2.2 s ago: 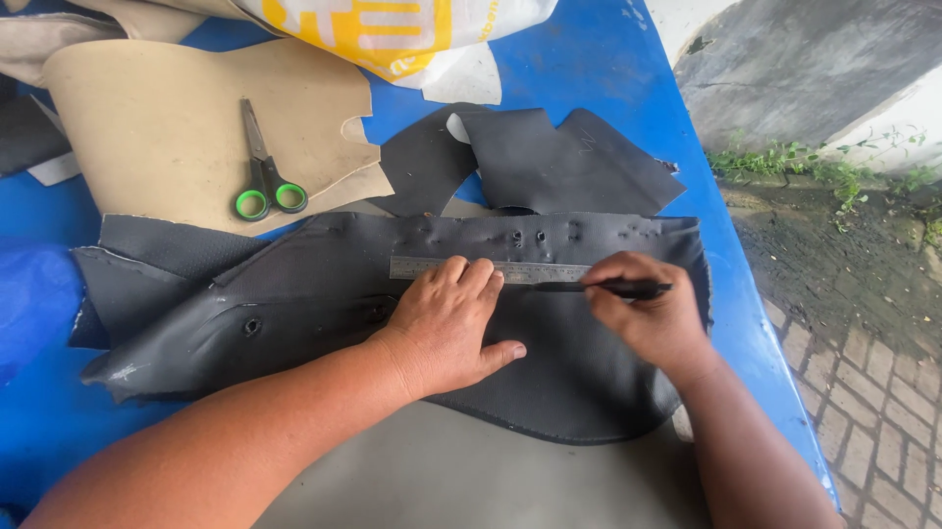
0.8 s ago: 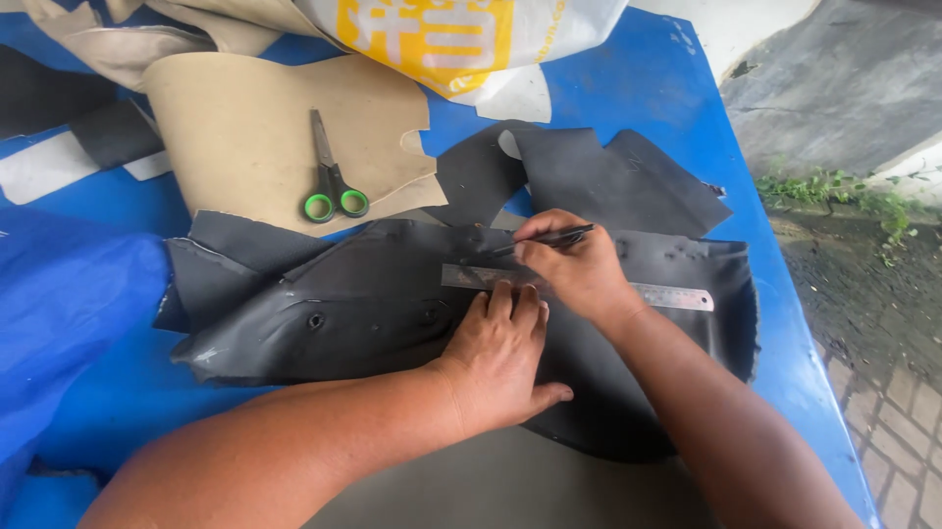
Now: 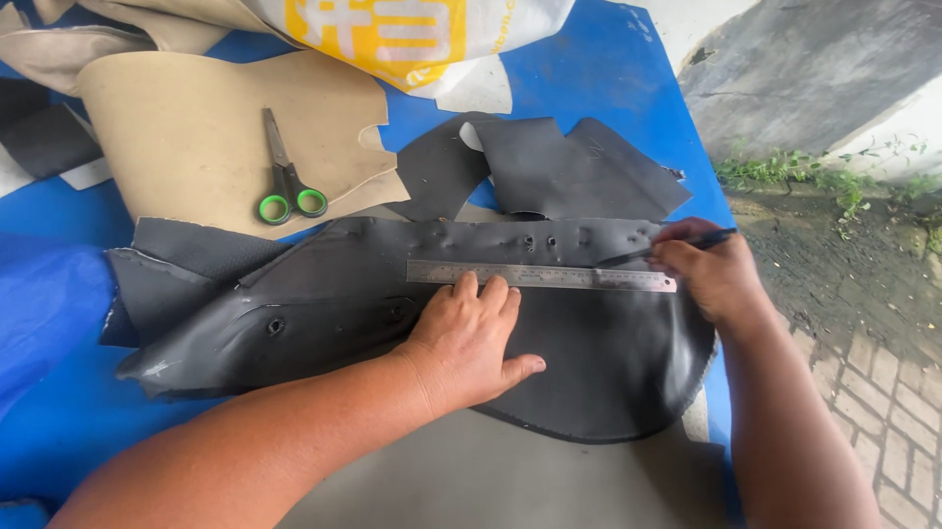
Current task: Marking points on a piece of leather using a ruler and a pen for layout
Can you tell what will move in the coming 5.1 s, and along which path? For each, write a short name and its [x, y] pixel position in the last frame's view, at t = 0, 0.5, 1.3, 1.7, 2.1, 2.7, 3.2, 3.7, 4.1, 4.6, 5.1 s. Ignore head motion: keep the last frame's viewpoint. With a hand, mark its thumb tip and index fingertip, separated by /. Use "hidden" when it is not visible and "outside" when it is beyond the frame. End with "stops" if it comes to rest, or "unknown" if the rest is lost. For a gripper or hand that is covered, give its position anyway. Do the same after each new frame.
black pen: [670, 248] [745, 264] [588, 296] [650, 287] [735, 279] [606, 299] [701, 284] [771, 270] [663, 265] [494, 312] [650, 297]
left hand: [535, 366]/[504, 297] [537, 360]/[504, 290] [514, 343]/[504, 268] [511, 346]/[512, 282] [515, 346]/[514, 289] [518, 344]/[515, 285] [517, 345]/[514, 287] [515, 346]/[513, 287] [517, 274]/[509, 239] [493, 234]/[503, 249] [529, 325]/[515, 261]
right hand: [656, 250]/[653, 239] [730, 267]/[723, 264] [573, 303]/[571, 287] [639, 298]/[633, 283] [723, 294]/[713, 281] [600, 310]/[591, 299] [692, 295]/[680, 284] [747, 284]/[735, 270] [649, 272]/[649, 256] [458, 313]/[454, 300] [641, 309]/[638, 293]

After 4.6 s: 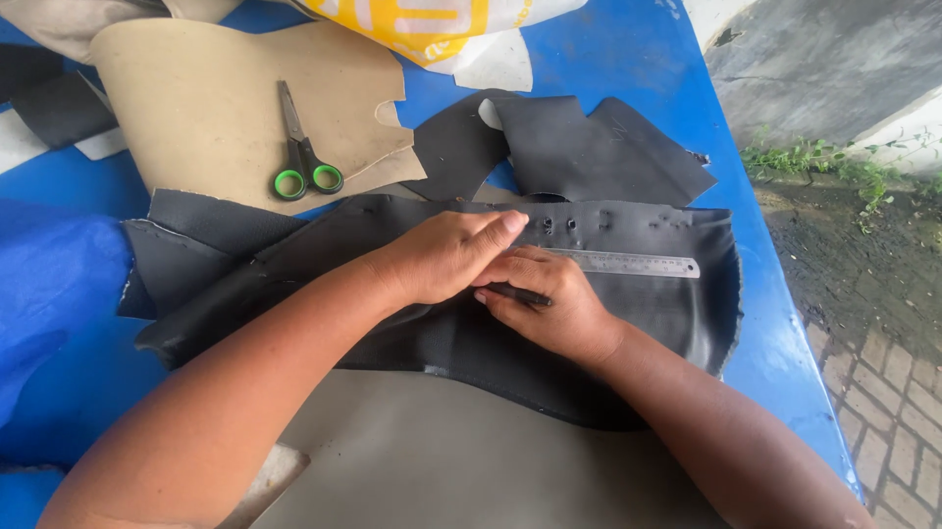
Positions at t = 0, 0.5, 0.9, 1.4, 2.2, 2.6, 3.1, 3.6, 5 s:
black pen: [512, 292] [671, 282] [740, 278] [730, 267] [691, 265] [558, 240] [505, 231] [690, 249] [641, 341]
left hand: [516, 211]/[522, 228] [547, 306]/[533, 241] [543, 336]/[528, 263] [545, 324]/[525, 257] [545, 357]/[518, 282] [552, 372]/[529, 285] [550, 373]/[525, 283] [544, 363]/[533, 277] [546, 359]/[530, 281]
right hand: [475, 292]/[471, 279] [662, 294]/[658, 277] [730, 284]/[726, 273] [722, 269]/[716, 262] [683, 271]/[678, 254] [544, 249]/[537, 235] [494, 245]/[483, 232] [676, 248]/[677, 237] [600, 315]/[614, 341]

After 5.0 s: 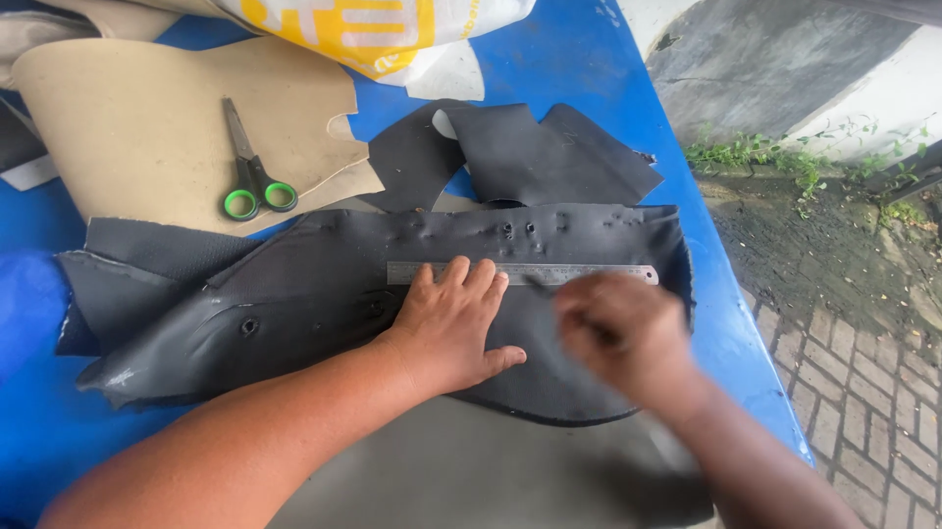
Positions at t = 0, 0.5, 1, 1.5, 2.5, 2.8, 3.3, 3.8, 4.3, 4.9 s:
black pen: [603, 334] [545, 235] [428, 258] [449, 278] [705, 280] [737, 276] [614, 250] [604, 239] [739, 260] [675, 326]
left hand: [516, 359]/[496, 284] [535, 372]/[501, 287] [534, 360]/[501, 289] [532, 367]/[497, 308] [531, 369]/[499, 292] stops
right hand: [563, 311]/[578, 335] [510, 254]/[527, 231] [420, 270]/[410, 257] [451, 285]/[439, 283] [690, 292]/[686, 280] [713, 289]/[708, 277] [586, 262]/[594, 244] [588, 247]/[588, 231] [706, 260]/[713, 253] [665, 316]/[663, 320]

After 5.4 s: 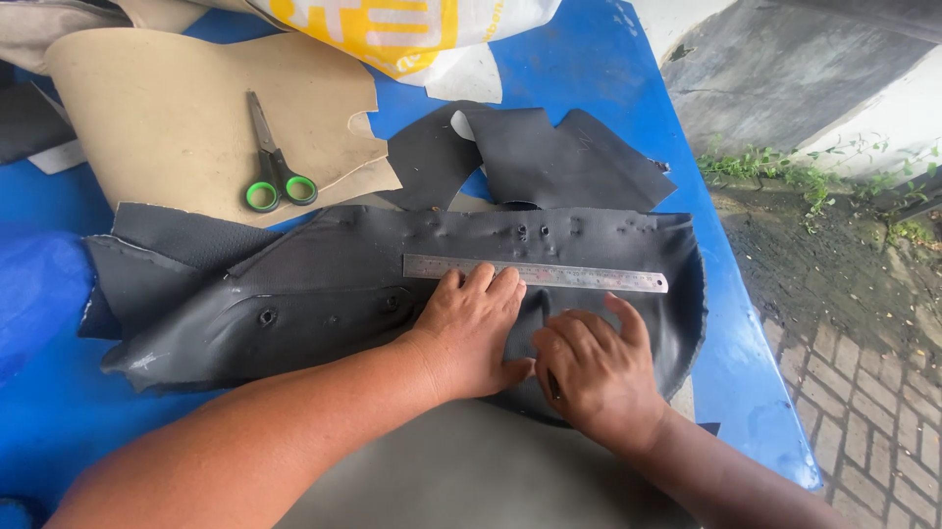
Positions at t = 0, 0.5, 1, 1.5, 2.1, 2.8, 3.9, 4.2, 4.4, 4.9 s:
black pen: [553, 382] [592, 301] [674, 307] [563, 229] [501, 220] [742, 274] [596, 289] [603, 288] [660, 292] [774, 296]
left hand: [535, 365]/[503, 306] [537, 374]/[536, 255] [536, 375]/[525, 284] [541, 371]/[514, 289] [540, 372]/[512, 289] [540, 358]/[511, 278] [540, 364]/[524, 255] [542, 367]/[527, 258] [539, 370]/[526, 283] [542, 369]/[522, 286]
right hand: [547, 341]/[544, 345] [573, 308]/[584, 301] [657, 309]/[666, 300] [532, 245]/[541, 229] [479, 231]/[478, 220] [719, 275]/[719, 269] [574, 295]/[582, 285] [588, 291]/[596, 280] [644, 292]/[648, 282] [742, 290]/[750, 286]

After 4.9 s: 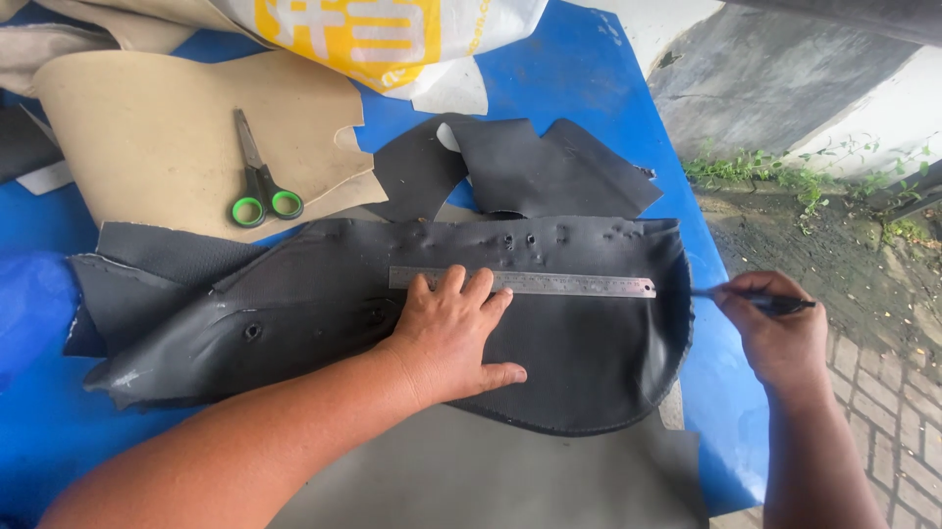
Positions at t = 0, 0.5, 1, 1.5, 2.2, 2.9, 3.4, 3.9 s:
black pen: [752, 298] [587, 250] [660, 249] [709, 251] [690, 259] [658, 273] [723, 267] [597, 236]
right hand: [720, 293]/[728, 288] [559, 255]/[563, 242] [649, 252]/[645, 241] [701, 256]/[694, 252] [673, 267]/[668, 267] [648, 281]/[640, 277] [706, 280]/[694, 278] [584, 237]/[591, 231]

